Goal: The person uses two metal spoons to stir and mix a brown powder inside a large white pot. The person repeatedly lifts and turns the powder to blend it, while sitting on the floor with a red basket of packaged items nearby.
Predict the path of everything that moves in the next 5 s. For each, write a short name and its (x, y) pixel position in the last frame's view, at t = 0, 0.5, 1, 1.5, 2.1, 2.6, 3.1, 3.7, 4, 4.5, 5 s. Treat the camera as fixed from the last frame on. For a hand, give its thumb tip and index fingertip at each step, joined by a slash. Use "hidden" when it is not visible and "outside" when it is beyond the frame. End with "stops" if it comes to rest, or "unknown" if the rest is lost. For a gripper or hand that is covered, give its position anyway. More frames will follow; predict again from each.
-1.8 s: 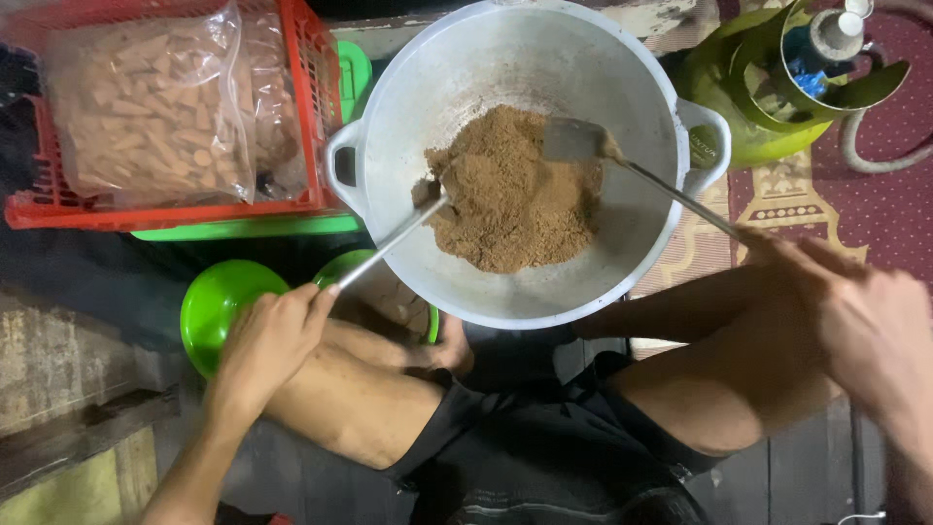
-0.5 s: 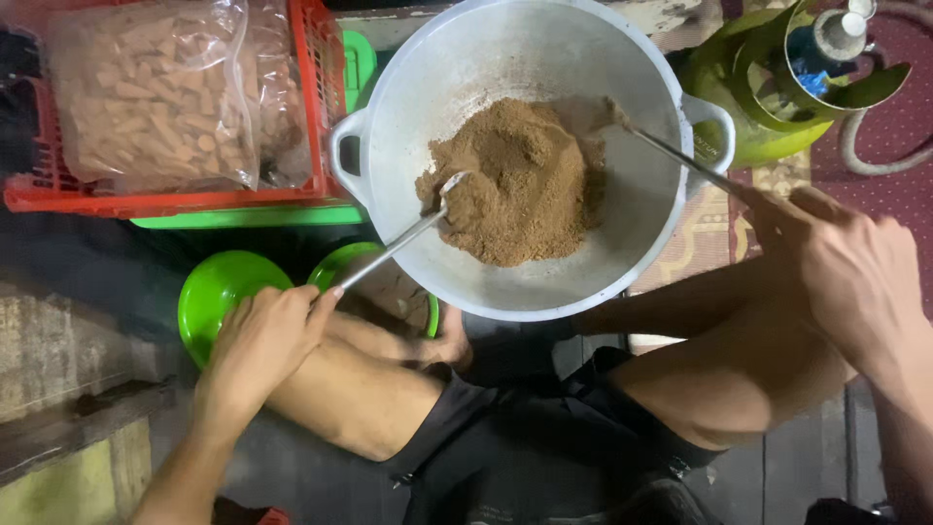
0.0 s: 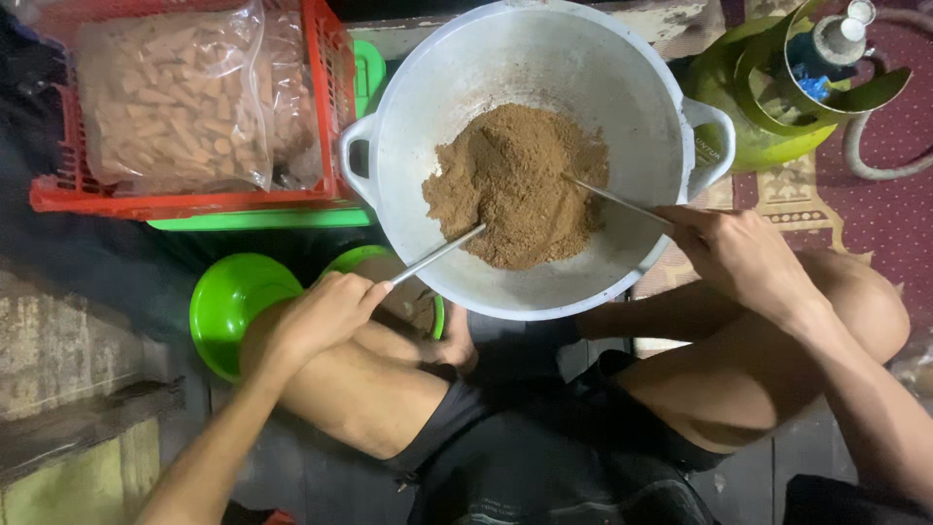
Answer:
solid metal spatula: (436, 255) (420, 238) (415, 204) (416, 236) (439, 247) (394, 212) (425, 218) (426, 266) (448, 263) (399, 217) (447, 212)
slotted metal spatula: (627, 204) (659, 190) (634, 232) (634, 228) (593, 201) (658, 233) (630, 213) (602, 170) (609, 197) (673, 233) (618, 232)
left hand: (387, 284)/(361, 312) (354, 286)/(326, 321) (367, 239)/(342, 264) (358, 277)/(333, 303) (389, 294)/(368, 316) (344, 280)/(316, 306) (374, 264)/(352, 288) (374, 310)/(345, 336) (391, 301)/(367, 327) (346, 262)/(314, 283) (399, 243)/(376, 274)
right hand: (673, 230)/(656, 210) (820, 271)/(768, 231) (698, 260)/(694, 248) (747, 296)/(690, 244) (659, 243)/(638, 219) (790, 280)/(777, 287) (718, 278)/(679, 233) (650, 195)/(635, 176) (667, 225)/(655, 198) (776, 272)/(767, 254) (689, 264)/(686, 247)

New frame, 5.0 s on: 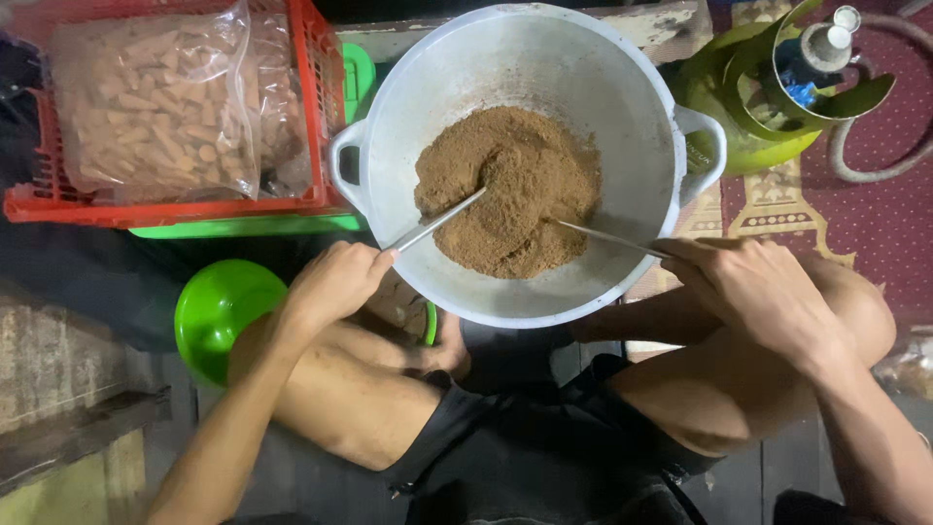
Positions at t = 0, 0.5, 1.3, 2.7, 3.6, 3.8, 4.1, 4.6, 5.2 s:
solid metal spatula: (440, 220) (398, 262) (406, 241) (369, 211) (423, 250) (417, 254) (388, 275) (394, 268) (440, 219)
slotted metal spatula: (612, 239) (664, 165) (669, 168) (668, 230) (605, 214) (634, 193) (667, 242) (622, 260) (610, 233)
left hand: (392, 253)/(368, 283) (334, 318)/(305, 345) (339, 285)/(309, 320) (309, 264)/(270, 290) (379, 298)/(359, 326) (361, 309)/(336, 335) (326, 323)/(304, 350) (339, 295)/(291, 323) (385, 276)/(364, 303)
right hand: (683, 271)/(680, 254) (778, 249)/(761, 208) (759, 205)/(741, 176) (762, 268)/(733, 241) (679, 270)/(654, 228) (737, 268)/(711, 231) (792, 275)/(738, 266) (689, 280)/(693, 281) (677, 294)/(663, 251)

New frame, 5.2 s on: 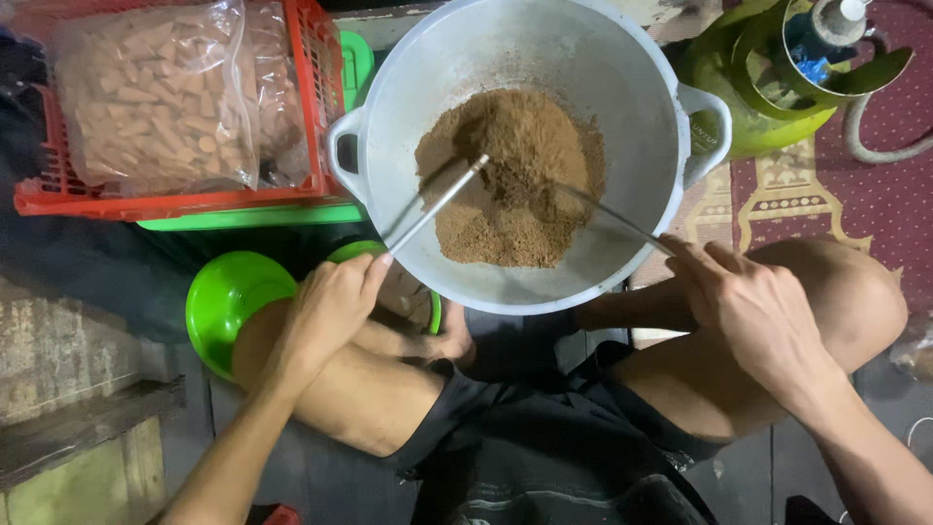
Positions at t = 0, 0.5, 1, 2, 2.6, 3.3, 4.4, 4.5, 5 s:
solid metal spatula: (440, 203) (410, 182) (409, 118) (404, 148) (404, 165) (402, 180) (479, 246) (491, 244) (510, 207)
slotted metal spatula: (612, 214) (662, 185) (667, 225) (591, 234) (600, 234) (620, 174) (642, 86) stops
left hand: (386, 261)/(366, 288) (357, 261)/(333, 276) (350, 235)/(369, 259) (350, 262)/(360, 292) (355, 278)/(362, 303) (347, 283)/(340, 325) (420, 248)/(380, 270) (435, 253)/(408, 280) (459, 269)/(450, 302)
right hand: (681, 276)/(666, 231) (790, 260)/(768, 221) (868, 225)/(847, 213) (738, 280)/(703, 259) (674, 237)/(667, 238) (710, 238)/(689, 253) (727, 168)/(716, 193) (726, 167)/(718, 193) (729, 169)/(726, 195)

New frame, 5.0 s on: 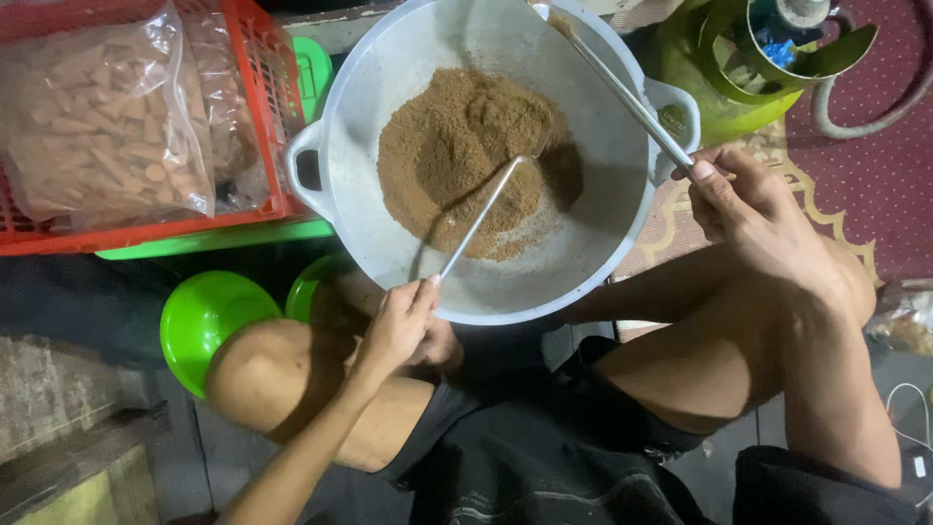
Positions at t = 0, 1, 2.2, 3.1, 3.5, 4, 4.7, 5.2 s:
solid metal spatula: (483, 213) (375, 239) (388, 231) (403, 238) (384, 211) (360, 169) (389, 178) (405, 206)
slotted metal spatula: (612, 83) (599, 106) (590, 111) (574, 117) (574, 143) (631, 121) (567, 135) (600, 111)
left hand: (435, 281)/(428, 315) (316, 305)/(275, 334) (317, 227)/(313, 232) (368, 302)/(346, 318) (340, 298)/(315, 321) (323, 241)/(302, 255) (352, 253)/(332, 272) (372, 277)/(363, 298)
right hand: (699, 167)/(698, 193) (689, 180)/(691, 206) (675, 191)/(692, 210) (665, 183)/(675, 178) (659, 203)/(646, 164) (717, 186)/(705, 153) (643, 190)/(631, 156) (679, 178)/(673, 159)

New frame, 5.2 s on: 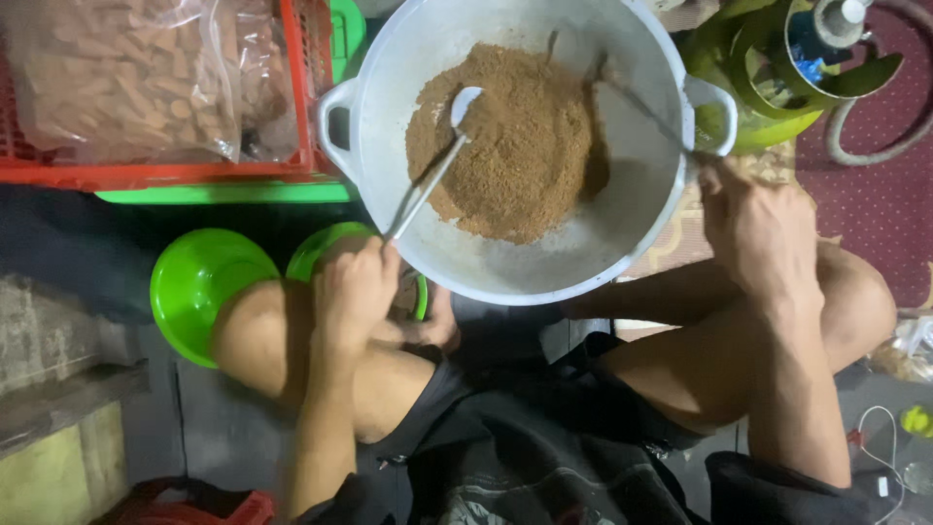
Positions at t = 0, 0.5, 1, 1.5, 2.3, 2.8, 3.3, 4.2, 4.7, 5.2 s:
solid metal spatula: (432, 179) (442, 198) (437, 178) (386, 200) (442, 212) (434, 214) (448, 186) (427, 104) (428, 113) (451, 140)
slotted metal spatula: (641, 106) (632, 209) (633, 187) (658, 215) (630, 164) (672, 181) (657, 191) (639, 188) (653, 172) (596, 164)
left hand: (391, 247)/(378, 268) (404, 260)/(389, 285) (393, 257)/(385, 277) (338, 262)/(311, 287) (403, 275)/(386, 302) (394, 302)/(383, 320) (414, 281)/(412, 298) (392, 199)/(387, 215) (377, 199)/(360, 217) (419, 246)/(415, 255)
right hand: (713, 181)/(707, 162) (687, 247)/(685, 234) (701, 259)/(692, 221) (744, 272)/(746, 263) (705, 257)/(692, 220) (777, 262)/(755, 223) (776, 273)/(748, 229) (735, 254)/(736, 234) (741, 255)/(746, 232) (666, 245)/(662, 218)

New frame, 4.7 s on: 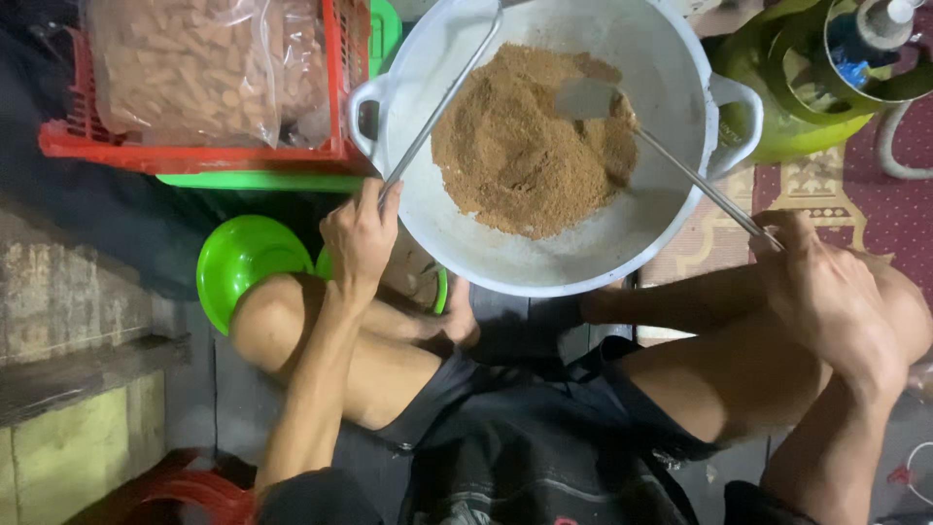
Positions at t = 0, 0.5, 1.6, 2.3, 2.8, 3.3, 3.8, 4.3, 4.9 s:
solid metal spatula: (449, 96) (470, 122) (538, 152) (531, 146) (476, 132) (472, 148) (482, 141) (469, 137) (494, 137)
slotted metal spatula: (674, 159) (613, 148) (589, 149) (584, 153) (581, 158) (593, 153) (604, 137) (614, 131) (609, 127)
left hand: (397, 178)/(381, 195) (434, 224)/(431, 234) (475, 237)/(457, 250) (468, 231)/(454, 250) (421, 228)/(415, 235) (419, 225)/(405, 232) (421, 233)/(408, 251) (430, 263)/(407, 243) (433, 232)/(418, 247)
right hand: (763, 245)/(771, 222) (681, 231)/(679, 205) (658, 228)/(655, 200) (658, 236)/(646, 223) (668, 244)/(659, 255) (671, 237)/(659, 235) (668, 230)/(665, 218) (677, 226)/(676, 211) (671, 222)/(670, 207)

